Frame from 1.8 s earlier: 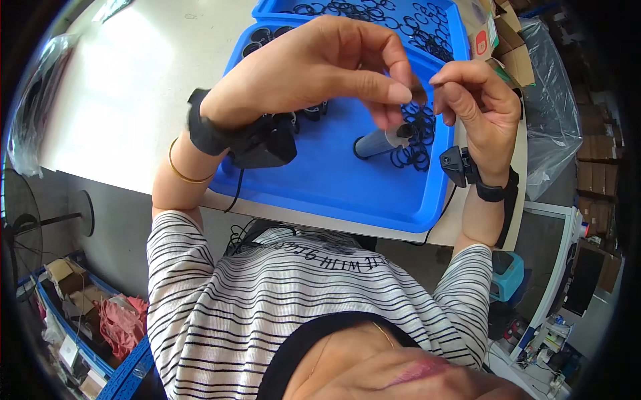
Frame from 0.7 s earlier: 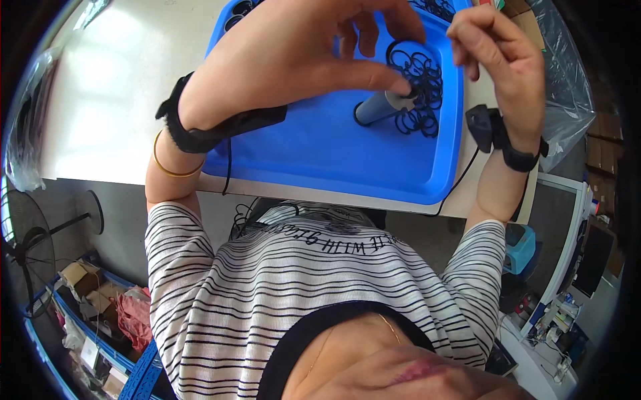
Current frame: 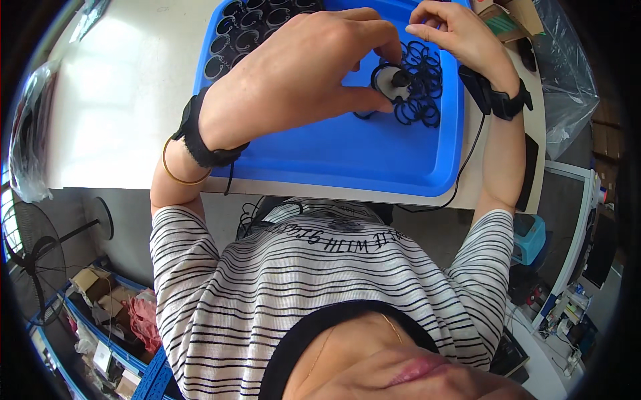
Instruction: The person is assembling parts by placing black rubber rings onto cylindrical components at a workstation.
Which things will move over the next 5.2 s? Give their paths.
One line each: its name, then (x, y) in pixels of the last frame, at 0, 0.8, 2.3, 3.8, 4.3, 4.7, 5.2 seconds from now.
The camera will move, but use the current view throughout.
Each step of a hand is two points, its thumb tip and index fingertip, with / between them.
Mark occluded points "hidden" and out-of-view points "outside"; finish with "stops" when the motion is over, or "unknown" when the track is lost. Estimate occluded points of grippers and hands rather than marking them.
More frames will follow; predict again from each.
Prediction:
black open ring with looped ends: hidden hidden (418, 32) (400, 28) (419, 34) (407, 5) (414, 13)
left hand: (379, 102)/(389, 58) (359, 106)/(400, 45) (395, 18)/(390, 40) (406, 2)/(406, 10) (391, 9)/(391, 3) (400, 23)/outside (385, 26)/outside
right hand: (411, 26)/(420, 25) (410, 59)/(410, 37) (448, 32)/(431, 28) (447, 46)/(422, 35) (429, 39)/(434, 20) (420, 37)/(437, 10) (428, 46)/(458, 3)

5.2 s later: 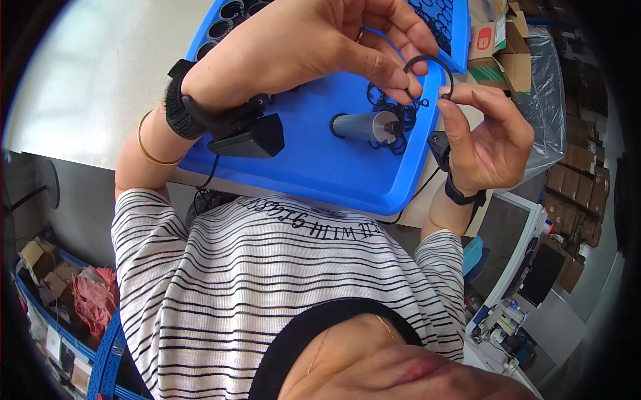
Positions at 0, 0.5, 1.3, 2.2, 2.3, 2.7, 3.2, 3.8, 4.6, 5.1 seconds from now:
black open ring with looped ends: (429, 79) (429, 80) (431, 80) (422, 87) (426, 85) (422, 103) (386, 128) (385, 128) (385, 127) hidden
left hand: (402, 88)/(440, 57) (405, 81)/(437, 54) (405, 81)/(431, 55) (426, 94)/(452, 72) (415, 103)/(458, 71) (405, 128)/(449, 83) (371, 142)/(398, 101) (368, 137)/(394, 104) (367, 141)/(394, 108) (358, 127)/(398, 84)
right hand: (424, 102)/(471, 84) (461, 96)/(485, 68) (439, 90)/(457, 82) (435, 99)/(438, 91) (448, 94)/(442, 86) (480, 99)/(466, 85) (490, 97)/(480, 85) (432, 66)/(430, 61) (412, 132)/(405, 115) (422, 98)/(415, 81)

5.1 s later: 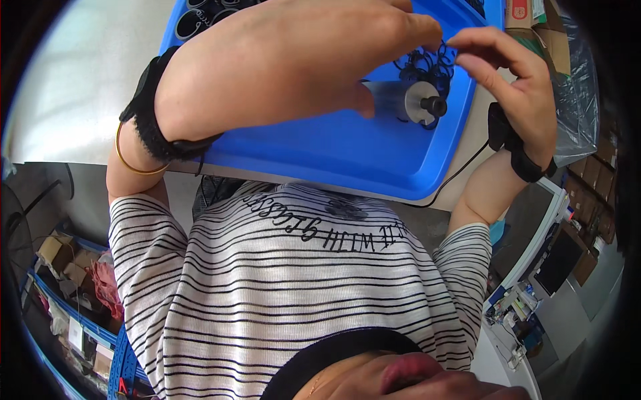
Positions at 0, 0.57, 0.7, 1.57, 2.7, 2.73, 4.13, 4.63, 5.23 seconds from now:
black open ring with looped ends: hidden hidden hidden (460, 43) (466, 50) (466, 49) (469, 48) (488, 45) (486, 48)
left hand: (384, 99)/(437, 45) (370, 85)/(385, 28) (367, 83)/(378, 30) (383, 61)/(395, 32) (441, 61)/(430, 54) (444, 61)/(433, 53) (460, 31)/(438, 51) (482, 76)/(479, 50) (454, 67)/(498, 18)
right hand: (461, 66)/(451, 44) (420, 61)/(424, 45) (424, 58)/(428, 48) (458, 34)/(458, 29) (495, 43)/(481, 10) (497, 44)/(482, 11) (501, 42)/(473, 28) (512, 74)/(510, 43) (509, 81)/(520, 42)

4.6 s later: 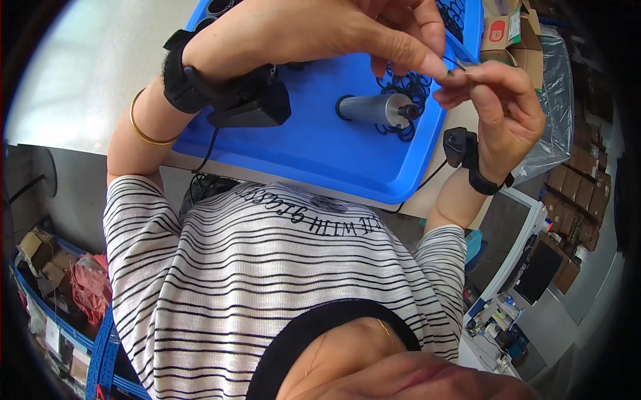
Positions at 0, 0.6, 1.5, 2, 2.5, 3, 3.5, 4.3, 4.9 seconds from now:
black open ring with looped ends: (453, 64) (452, 67) (442, 67) (407, 110) (399, 109) hidden hidden hidden hidden
left hand: (444, 86)/(445, 68) (425, 82)/(462, 43) (424, 89)/(462, 48) (394, 144)/(432, 96) (379, 131)/(412, 86) (378, 131)/(438, 75) (371, 97)/(414, 50) (383, 97)/(415, 51) (401, 84)/(417, 53)
right hand: (473, 86)/(473, 62) (471, 92)/(481, 60) (471, 83)/(477, 46) (495, 52)/(491, 44) (524, 78)/(516, 66) (430, 48)/(432, 40) (396, 79)/(397, 56) (409, 69)/(411, 58) (435, 66)/(433, 61)

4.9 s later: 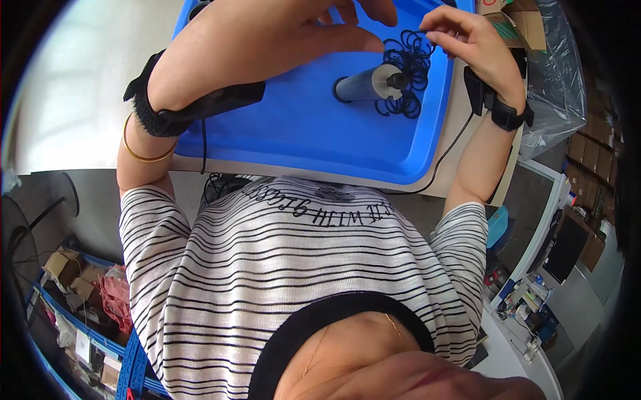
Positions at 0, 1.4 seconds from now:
black open ring with looped ends: (423, 43) (422, 30)
left hand: (381, 53)/(395, 19) (396, 16)/(391, 19)
right hand: (430, 36)/(426, 31) (456, 31)/(439, 16)

